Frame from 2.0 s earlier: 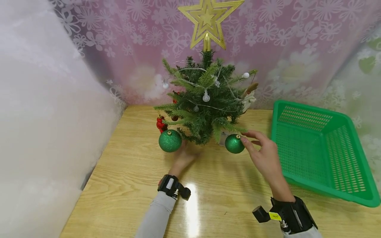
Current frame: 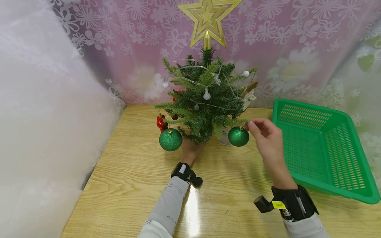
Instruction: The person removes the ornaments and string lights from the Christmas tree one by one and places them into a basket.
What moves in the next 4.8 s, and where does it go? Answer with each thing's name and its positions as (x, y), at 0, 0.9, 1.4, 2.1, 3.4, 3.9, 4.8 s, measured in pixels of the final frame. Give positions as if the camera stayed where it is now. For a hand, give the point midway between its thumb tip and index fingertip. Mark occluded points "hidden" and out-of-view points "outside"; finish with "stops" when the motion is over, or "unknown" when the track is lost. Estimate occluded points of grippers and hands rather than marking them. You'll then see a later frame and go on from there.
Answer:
small green glitter ball ornament: (239, 136) (243, 129) (232, 136) (232, 141) (237, 141) (237, 142) (242, 145)
right hand: (250, 124) (252, 116) (244, 122) (243, 124) (235, 132) (242, 135) (248, 139)

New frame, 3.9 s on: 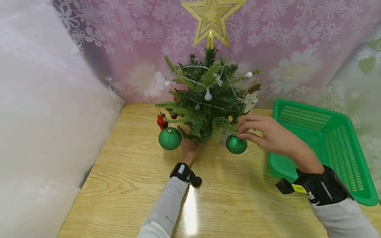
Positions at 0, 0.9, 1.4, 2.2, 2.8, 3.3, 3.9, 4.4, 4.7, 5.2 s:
small green glitter ball ornament: (236, 144) (241, 147) (239, 143) (245, 148) (248, 158) (243, 148) (240, 146) (238, 143) (234, 155) (265, 153)
right hand: (241, 137) (247, 142) (243, 131) (245, 131) (245, 137) (248, 131) (245, 127) (245, 130) (244, 140) (280, 142)

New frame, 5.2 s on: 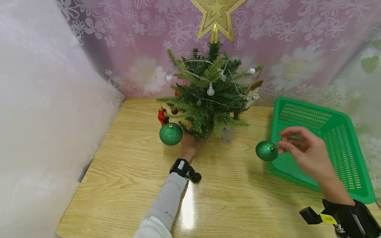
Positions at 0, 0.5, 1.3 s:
small green glitter ball ornament: (267, 151) (288, 153) (292, 167)
right hand: (282, 140) (307, 143) (302, 152)

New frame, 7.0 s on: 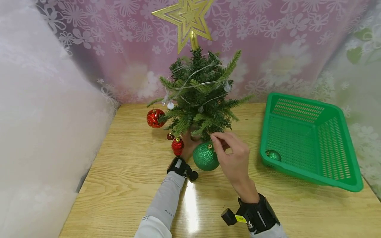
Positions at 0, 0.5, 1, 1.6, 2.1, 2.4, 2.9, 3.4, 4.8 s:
large green glitter ball ornament: (206, 157) (237, 145) (266, 144) (282, 147) (288, 151) (291, 155) (293, 159) (292, 160) (296, 162)
right hand: (214, 137) (248, 127) (279, 126) (298, 129) (305, 135) (309, 140) (309, 146) (308, 150) (184, 140)

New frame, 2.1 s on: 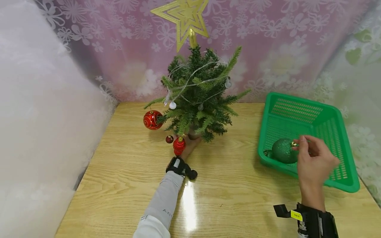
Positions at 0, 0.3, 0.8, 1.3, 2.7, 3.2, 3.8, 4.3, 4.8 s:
large green glitter ball ornament: (285, 151) (288, 154) (290, 158) (290, 159) (291, 163) stops
red pointed finial ornament: (179, 146) (179, 146) (179, 146) (179, 146) (178, 147) (184, 148) (182, 146) (187, 144) (201, 156)
right hand: (303, 135) (306, 140) (307, 146) (305, 150) (182, 138) (187, 133) (185, 130) (192, 134) (206, 141)

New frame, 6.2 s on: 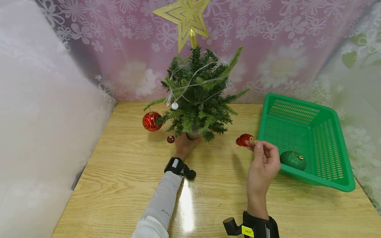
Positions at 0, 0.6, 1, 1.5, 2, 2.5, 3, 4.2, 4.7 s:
red pointed finial ornament: (245, 141) (265, 138) (272, 136) (298, 150) (306, 155) (303, 154) (286, 157) (277, 152) (277, 152)
left hand: (198, 137) (198, 137) (199, 137) (198, 136) (199, 137) (198, 137) (198, 137) (197, 133) (187, 129)
right hand: (259, 142) (278, 144) (289, 148) (301, 155) (318, 164) (316, 167) (305, 167) (310, 169) (298, 166)

